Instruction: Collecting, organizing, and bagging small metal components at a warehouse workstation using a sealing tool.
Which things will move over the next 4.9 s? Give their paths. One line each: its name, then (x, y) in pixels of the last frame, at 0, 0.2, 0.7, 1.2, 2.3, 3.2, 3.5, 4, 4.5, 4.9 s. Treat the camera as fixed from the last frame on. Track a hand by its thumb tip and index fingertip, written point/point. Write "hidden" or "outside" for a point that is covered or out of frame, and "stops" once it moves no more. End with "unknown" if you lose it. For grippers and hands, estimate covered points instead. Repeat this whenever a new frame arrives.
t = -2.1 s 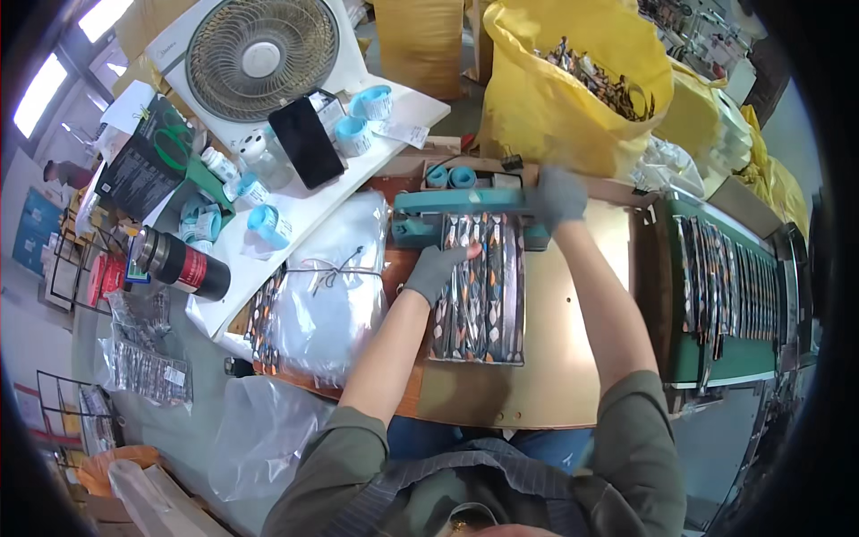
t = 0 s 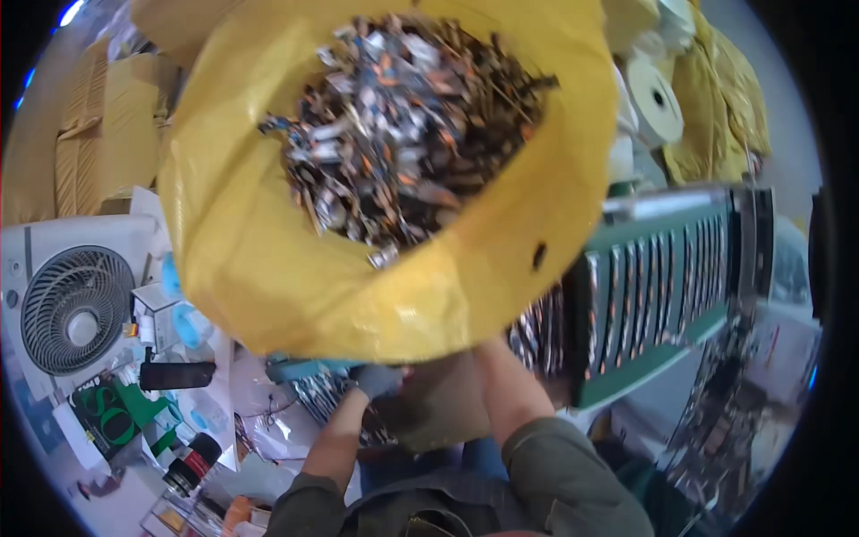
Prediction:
bundle of patterned wrapped sticks: (540, 329) (540, 329) (540, 329) (540, 329) (540, 329) (498, 318) (469, 343) (447, 464) (440, 467) (437, 463)
small clear plastic bag: hidden hidden hidden hidden (411, 470) (420, 341) (409, 359) (390, 463) (389, 449) (371, 455)
left hand: (405, 370)/(398, 375) (401, 360)/(386, 374) (430, 416)/(418, 410) (392, 466)/(387, 462) (382, 503)/(400, 489) (482, 319)/(468, 298) (469, 341)/(462, 329) (459, 478)/(422, 452) (452, 469)/(439, 438) (448, 466)/(432, 438)
right hand: (449, 278)/(471, 260) (438, 249)/(480, 223) (508, 386)/(518, 379) (641, 326)/(645, 319) (432, 432)/(444, 429) (491, 296)/(535, 259) (469, 339)/(471, 319) (449, 481)/(446, 455) (428, 492)/(438, 454) (435, 483)/(451, 439)

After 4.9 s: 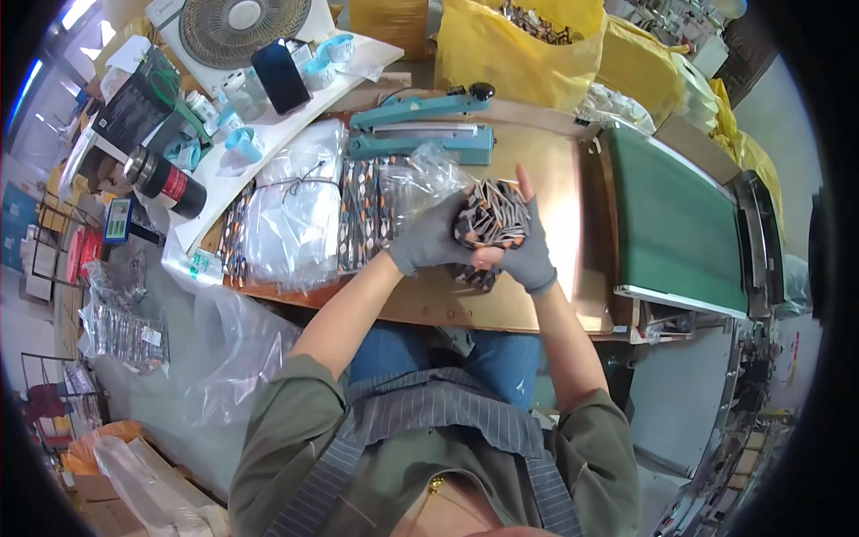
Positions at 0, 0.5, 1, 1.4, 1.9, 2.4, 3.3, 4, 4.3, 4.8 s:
teal heat sealer: (420, 132) (420, 132) (420, 132) (420, 132) (420, 132) (420, 132) (401, 117) (407, 135) (413, 132) (413, 132)
bagged pack of patterned sticks: (369, 212) (369, 212) (369, 212) (369, 212) (369, 212) (369, 212) (369, 212) (369, 212) (347, 251) (299, 343)
bundle of patterned wrapped sticks: (490, 226) (461, 342) (451, 335) (489, 312) (453, 201) (495, 230) (413, 195) (411, 204) (379, 239) (323, 319)
small clear plastic bag: (423, 179) (422, 213) (422, 251) (466, 289) (456, 197) (498, 222) (414, 193) (411, 203) (381, 235) (325, 317)
left hand: (492, 263)/(494, 191) (463, 297)/(463, 278) (424, 317)/(411, 316) (466, 283)/(457, 275) (410, 178)/(401, 173) (468, 172)/(469, 168) (409, 160)/(406, 162) (403, 172)/(398, 168) (356, 225)/(349, 209) (250, 331)/(252, 320)
right hand: (478, 254)/(521, 165) (462, 272)/(443, 264) (456, 303)/(449, 285) (498, 264)/(497, 262) (525, 159)/(522, 164) (569, 197)/(575, 195) (430, 59)/(450, 56) (472, 104)/(475, 114) (411, 198)/(435, 178) (349, 310)/(337, 296)

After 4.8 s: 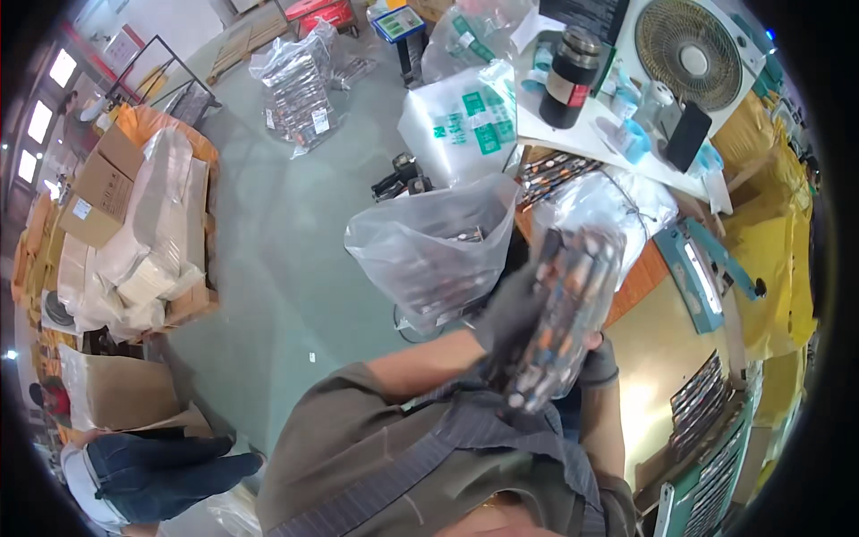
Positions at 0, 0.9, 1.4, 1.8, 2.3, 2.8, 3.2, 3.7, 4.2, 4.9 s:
bagged pack of patterned sticks: (540, 309) (448, 231) hidden hidden hidden hidden hidden hidden hidden hidden
bundle of patterned wrapped sticks: (570, 315) (468, 241) stops
small clear plastic bag: (570, 315) (468, 241) stops
large translucent plastic sack: (432, 252) (437, 255) (442, 231) stops
bundle of patterned wrapped sticks: (705, 403) (705, 403) (705, 403) (705, 403) (705, 403) (705, 403) (702, 404) (689, 386) (706, 378) (606, 431)
small clear plastic bag: hidden hidden (590, 241) (656, 322) (690, 351) (662, 311) (673, 358) (682, 343) (698, 320) (665, 341)
left hand: (548, 267)/(545, 258) (357, 224)/(345, 245) (603, 230)/(594, 223) (653, 338)/(640, 343) (688, 340)/(693, 328) (672, 352)/(673, 331) (698, 394)/(695, 365) (690, 378)/(686, 357) (670, 398)/(698, 371) (680, 400)/(689, 385)
right hand: (596, 334)/(588, 312) (505, 259)/(504, 196) (560, 421)/(578, 402) (640, 354)/(633, 352) (691, 431)/(707, 421) (700, 499)/(698, 511) (711, 394)/(715, 415) (688, 381)/(684, 370) (686, 382)/(718, 353) (660, 376)/(644, 353)

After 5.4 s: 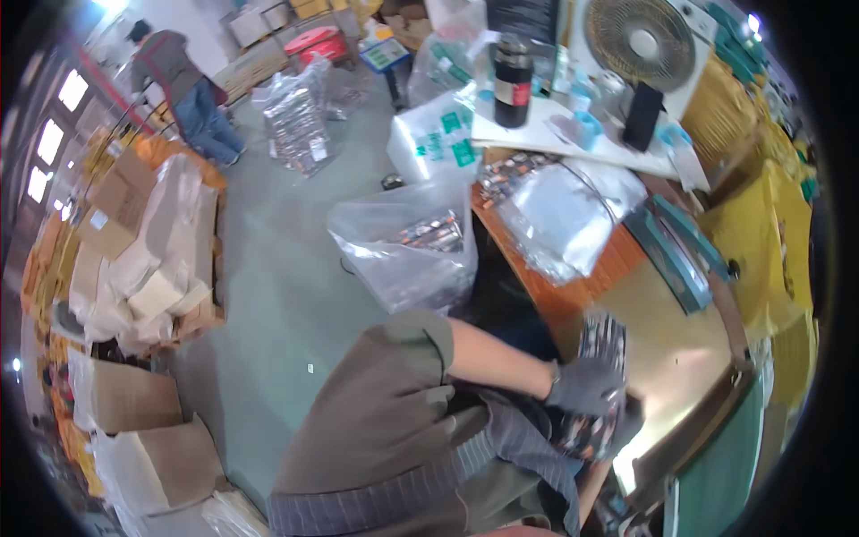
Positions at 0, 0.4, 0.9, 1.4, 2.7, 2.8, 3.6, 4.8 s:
teal heat sealer: (678, 251) (678, 251) (678, 251) (678, 251) (665, 236) (672, 248) stops
bundle of patterned wrapped sticks: (595, 396) (692, 334) (681, 350) (674, 327) (634, 290) (630, 291) (637, 280) (637, 280)
small clear plastic bag: (600, 362) (689, 332) (679, 346) (668, 327) (633, 290) (629, 291) (637, 280) (637, 280)
bundle of patterned wrapped sticks: hidden hidden hidden (730, 503) (730, 503) (730, 503) (730, 503) (706, 403)
small clear plastic bag: hidden hidden hidden hidden hidden hidden (645, 335) (609, 274)
left hand: (607, 411)/(608, 396) (681, 293)/(671, 292) (691, 283)/(682, 283) (715, 316)/(726, 275) (654, 264)/(648, 261) (633, 256)/(627, 246) (647, 295)/(649, 309) (627, 322)/(632, 296)
right hand: (618, 402)/(619, 404) (726, 343)/(729, 343) (734, 357)/(734, 357) (712, 330)/(707, 343) (702, 276)/(703, 279) (646, 337)/(664, 329) (662, 352)/(659, 362) (710, 487)/(711, 487)

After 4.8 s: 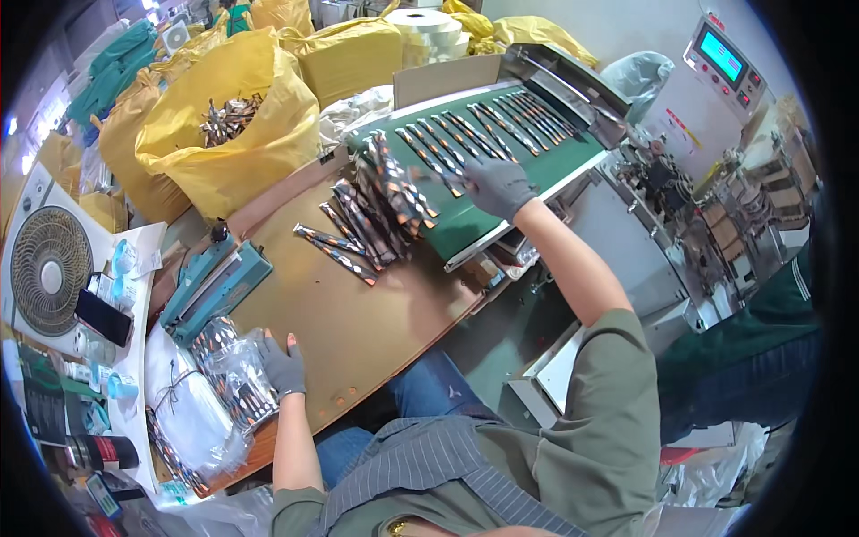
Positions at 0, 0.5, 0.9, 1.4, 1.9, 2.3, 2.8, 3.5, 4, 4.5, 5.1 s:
bundle of patterned wrapped sticks: (380, 208) (371, 219) (371, 219) (371, 219) (343, 258) (337, 260) (337, 251) (337, 251) (314, 291) (280, 275) (324, 445)
small clear plastic bag: (244, 365) (250, 361) (257, 361) (255, 358) (261, 320) (267, 320) (251, 320) (258, 321) (265, 307) (209, 295) (247, 394)
single patterned wrapped stick: hidden hidden hidden hidden hidden hidden hidden hidden hidden (305, 415) (260, 441)
left hand: (290, 337)/(265, 330) (295, 333)/(271, 328) (300, 335)/(277, 326) (299, 330)/(277, 320) (316, 297)/(292, 286) (311, 289)/(285, 283) (303, 293)/(285, 290) (312, 293)/(287, 286) (278, 261)/(300, 260) (311, 328)/(251, 269) (337, 426)/(341, 379)
right hand: (478, 182)/(480, 178) (407, 149)/(418, 140) (304, 204)/(300, 194) (313, 235)/(303, 234) (336, 246)/(354, 222) (375, 290)/(382, 263) (340, 373)/(337, 360) (401, 187)/(403, 165) (291, 265)/(303, 253) (299, 318)/(281, 248) (297, 414)/(262, 368)

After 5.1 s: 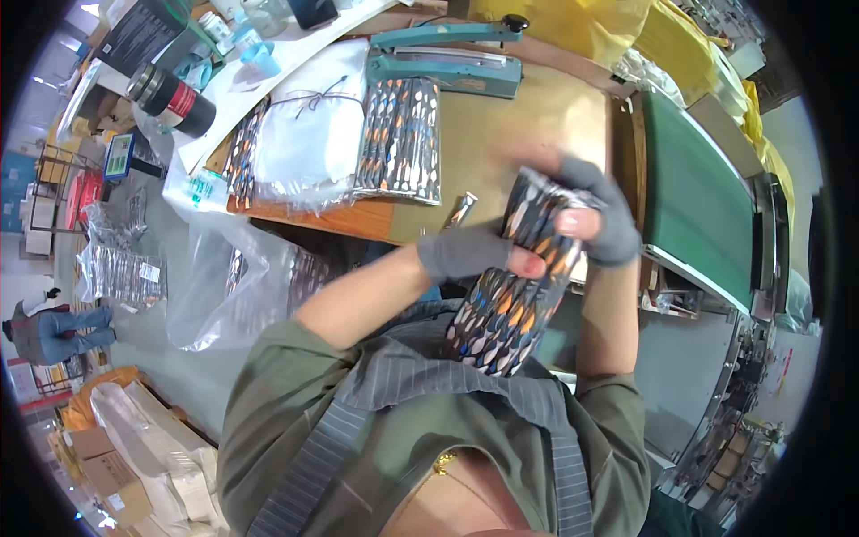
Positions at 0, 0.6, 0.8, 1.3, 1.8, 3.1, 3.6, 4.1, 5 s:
bundle of patterned wrapped sticks: (517, 275) (509, 306) (501, 302) (496, 309) (495, 277) (577, 180) (529, 185) (455, 150) (446, 130)
small clear plastic bag: (419, 161) (369, 249) (398, 234) (514, 177) (475, 238) (576, 175) (528, 181) (456, 143) (446, 128)
single patterned wrapped stick: (460, 211) (439, 216) (484, 236) hidden hidden hidden hidden hidden hidden
left hand: (543, 270)/(561, 237) (430, 255)/(419, 255) (459, 269)/(453, 274) (519, 234)/(523, 211) (505, 270)/(490, 262) (555, 116)/(555, 100) (606, 146)/(597, 144) (465, 112)/(459, 105) (398, 126)/(372, 112)
right hand: (563, 228)/(548, 159) (545, 213)/(517, 189) (529, 213)/(495, 181) (536, 185)/(506, 156) (514, 251)/(524, 244) (658, 152)/(648, 154) (600, 172)/(614, 161) (494, 7)/(512, 9) (503, 50)/(517, 53)

